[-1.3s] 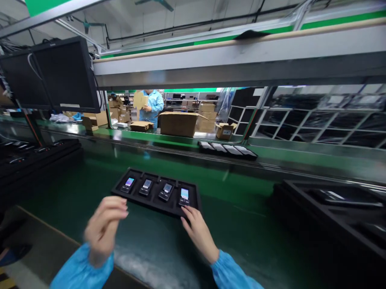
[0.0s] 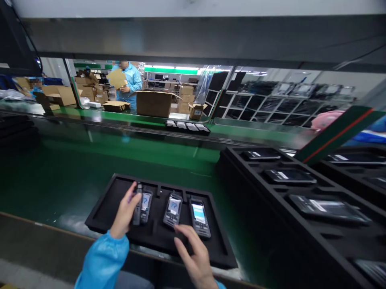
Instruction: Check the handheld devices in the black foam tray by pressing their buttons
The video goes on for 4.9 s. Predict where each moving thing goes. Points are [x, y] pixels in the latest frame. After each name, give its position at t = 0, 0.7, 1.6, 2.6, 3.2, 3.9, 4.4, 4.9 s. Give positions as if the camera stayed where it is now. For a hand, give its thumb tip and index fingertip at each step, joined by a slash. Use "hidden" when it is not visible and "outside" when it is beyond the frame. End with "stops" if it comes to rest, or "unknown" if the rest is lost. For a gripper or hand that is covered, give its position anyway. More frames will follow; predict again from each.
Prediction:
black handheld device: [138, 205] [151, 211] [155, 213] [157, 211] [158, 215] [135, 203] [122, 196] [117, 200]
black handheld device: [145, 206] [145, 206] [145, 206] [145, 206] [145, 206] [145, 206] [145, 206] [154, 204]
left hand: [138, 193]/[134, 183] [156, 208]/[150, 195] [152, 212]/[148, 194] [158, 224]/[151, 196] [156, 219]/[151, 197] unknown
right hand: [179, 240]/[176, 229] [162, 235]/[154, 229] [155, 231]/[158, 207] [157, 232]/[161, 206] [159, 231]/[161, 206] [160, 230]/[158, 213] [157, 230]/[153, 223] [156, 230]/[155, 215]

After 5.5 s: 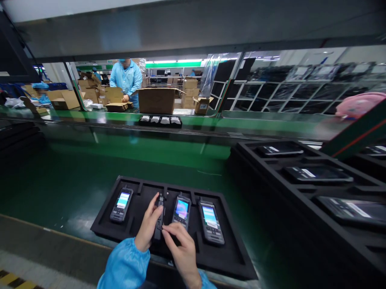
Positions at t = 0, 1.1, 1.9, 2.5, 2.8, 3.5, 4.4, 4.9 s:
black handheld device: [159, 218] [160, 215] [161, 213] [162, 213] [164, 214] [150, 206] [149, 210] [149, 210]
black handheld device: [181, 213] [181, 213] [181, 213] [181, 213] [181, 213] [181, 213] [171, 217] [169, 219]
left hand: [161, 205]/[158, 194] [156, 209]/[150, 191] [164, 223]/[154, 194] [163, 217]/[154, 194] [165, 216]/[154, 193] [163, 209]/[152, 186] [172, 207]/[164, 191] [171, 210]/[163, 194]
right hand: [164, 229]/[161, 228] [157, 235]/[164, 207] [164, 229]/[166, 208] [166, 228]/[167, 209] [167, 225]/[166, 209] [188, 223]/[189, 208] [174, 234]/[176, 221] [177, 235]/[174, 227]

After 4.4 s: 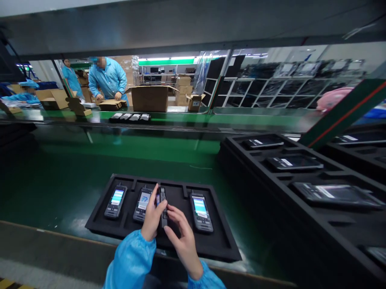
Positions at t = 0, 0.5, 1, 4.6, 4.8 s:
black handheld device: [163, 209] [161, 211] [160, 209] [176, 210] [176, 210]
black handheld device: [201, 212] [201, 212] [201, 212] [158, 209] [160, 213]
left hand: [164, 200]/[157, 186] [163, 203]/[156, 188] [161, 203]/[151, 188] [150, 197]/[156, 196] [153, 198]/[155, 192]
right hand: [166, 224]/[168, 212] [169, 225]/[165, 218] [163, 227]/[165, 203] [163, 230]/[160, 214] [158, 230]/[163, 209]

